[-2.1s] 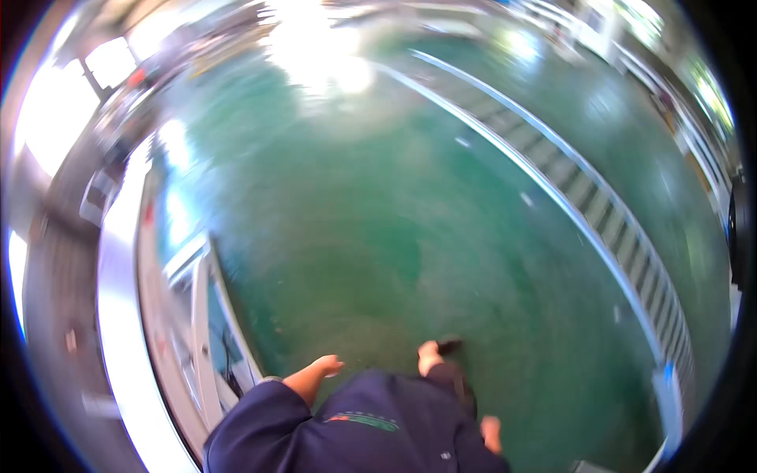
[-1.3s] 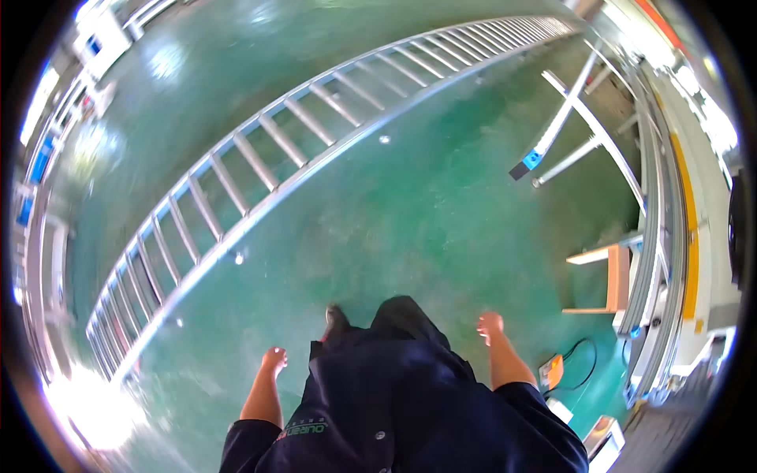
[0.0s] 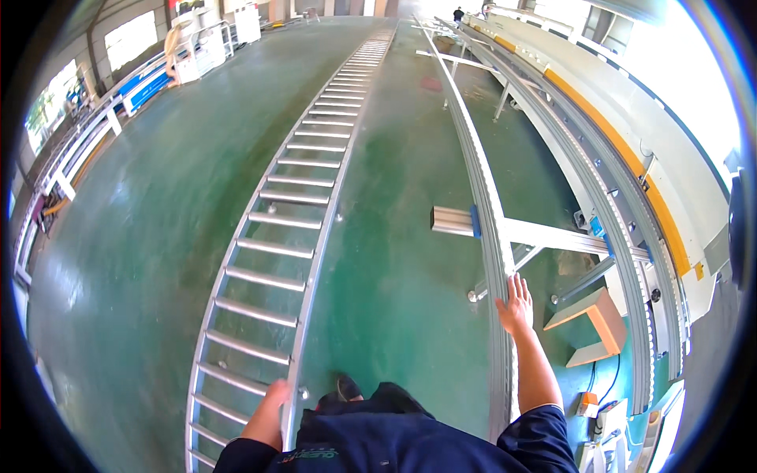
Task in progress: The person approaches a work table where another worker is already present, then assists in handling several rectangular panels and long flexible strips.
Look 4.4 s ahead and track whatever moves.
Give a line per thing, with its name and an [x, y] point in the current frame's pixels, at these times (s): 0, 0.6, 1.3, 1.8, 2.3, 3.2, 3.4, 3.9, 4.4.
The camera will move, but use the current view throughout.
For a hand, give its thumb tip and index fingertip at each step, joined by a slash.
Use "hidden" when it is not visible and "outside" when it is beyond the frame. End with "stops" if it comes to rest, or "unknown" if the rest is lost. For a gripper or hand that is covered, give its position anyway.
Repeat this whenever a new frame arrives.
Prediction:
left hand: [291, 386]/[289, 391] [308, 275]/[306, 276] [364, 108]/[362, 112] [358, 121]/[354, 126] [371, 89]/[368, 92] [371, 69]/[370, 71] [382, 54]/[380, 56] [386, 48]/[385, 49] [388, 44]/[387, 45]
right hand: [500, 302]/[514, 277] [474, 166]/[482, 150] [454, 102]/[460, 94] [442, 72]/[445, 66] [436, 58]/[439, 53] [429, 41]/[431, 38] [428, 39]/[431, 36] [424, 33]/[426, 30] [425, 30]/[427, 28]

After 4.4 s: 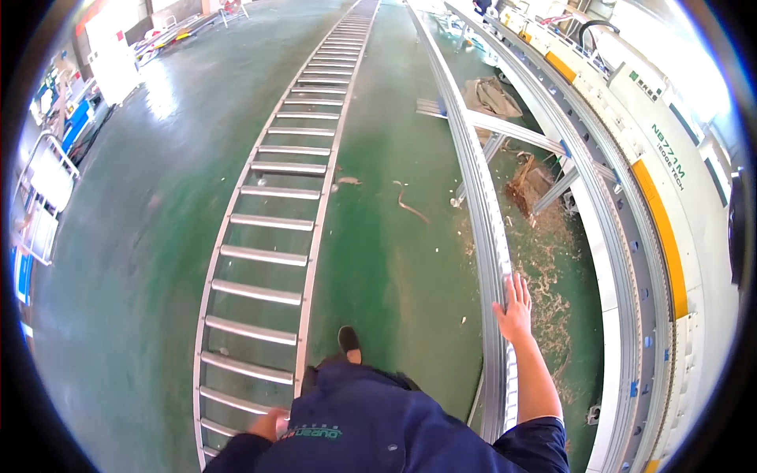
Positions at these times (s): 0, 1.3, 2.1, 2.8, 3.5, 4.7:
left hand: [285, 419]/[285, 414] [332, 65]/[329, 68] [319, 68]/[316, 72] [351, 25]/[349, 26] [354, 13]/[352, 15] outside
right hand: [497, 306]/[511, 278] [414, 56]/[420, 49] [399, 21]/[402, 17] [389, 7]/[391, 4] [389, 1]/outside outside

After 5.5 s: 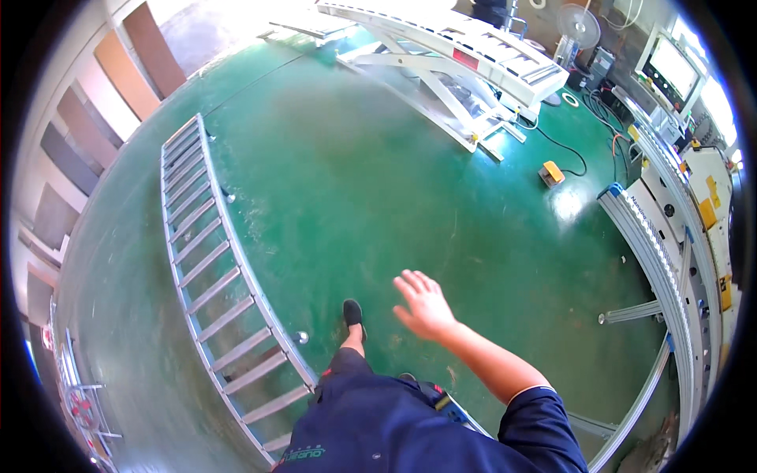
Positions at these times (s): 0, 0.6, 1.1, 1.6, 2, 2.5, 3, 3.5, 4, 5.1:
wide white panel with orange PET-G lettering: [497, 50] [497, 50] [497, 50] [497, 50] [497, 50] [497, 50] [497, 50] [497, 50] [497, 50] [477, 46]
left hand: [297, 436]/[297, 440] [353, 136]/[354, 138] [292, 199]/[290, 204] [425, 76]/[423, 80] [430, 72]/[426, 76] [416, 35]/[412, 34] [439, 34]/[437, 32] stops
right hand: [400, 311]/[403, 281] [424, 283]/[412, 287] [451, 138]/[453, 142] [463, 147]/[461, 157] [483, 77]/[486, 81] [486, 49]/[494, 50] [484, 50]/[493, 51] [485, 52]/[494, 51] [485, 52]/[493, 50] [471, 45]/[476, 47]

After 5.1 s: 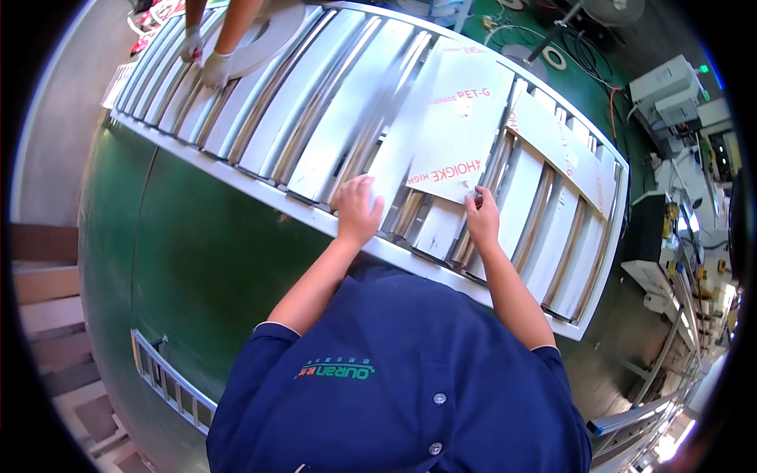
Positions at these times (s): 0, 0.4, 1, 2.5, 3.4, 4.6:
left hand: [380, 195]/[371, 176] [417, 191]/[406, 175] [427, 205]/[413, 190] [469, 207]/[468, 200] stops
right hand: [468, 197]/[478, 189] [468, 195]/[477, 188] [474, 209]/[480, 201] [466, 219]/[471, 211] [479, 210]/[479, 203] [462, 241]/[461, 238]

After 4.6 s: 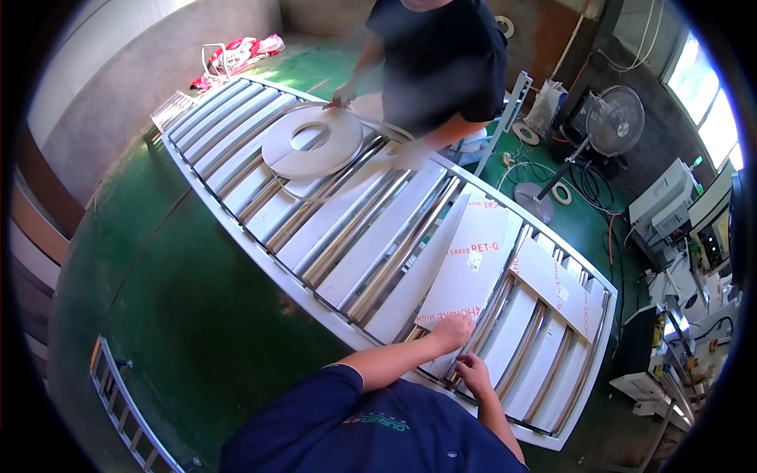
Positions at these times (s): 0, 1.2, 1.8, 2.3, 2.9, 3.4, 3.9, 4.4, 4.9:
left hand: [467, 330]/[466, 329] [464, 332]/[463, 330] [463, 340]/[462, 337] [448, 352]/[448, 351] [388, 358]/[378, 363] [324, 381]/[318, 382] [331, 365]/[326, 372] stops
right hand: [457, 362]/[456, 360] [473, 326]/[467, 333] [470, 323]/[466, 331] [470, 323]/[466, 330] [475, 327]/[468, 337] [511, 352]/[508, 354] [513, 372]/[511, 373] [502, 387]/[508, 384] [501, 386]/[507, 383]

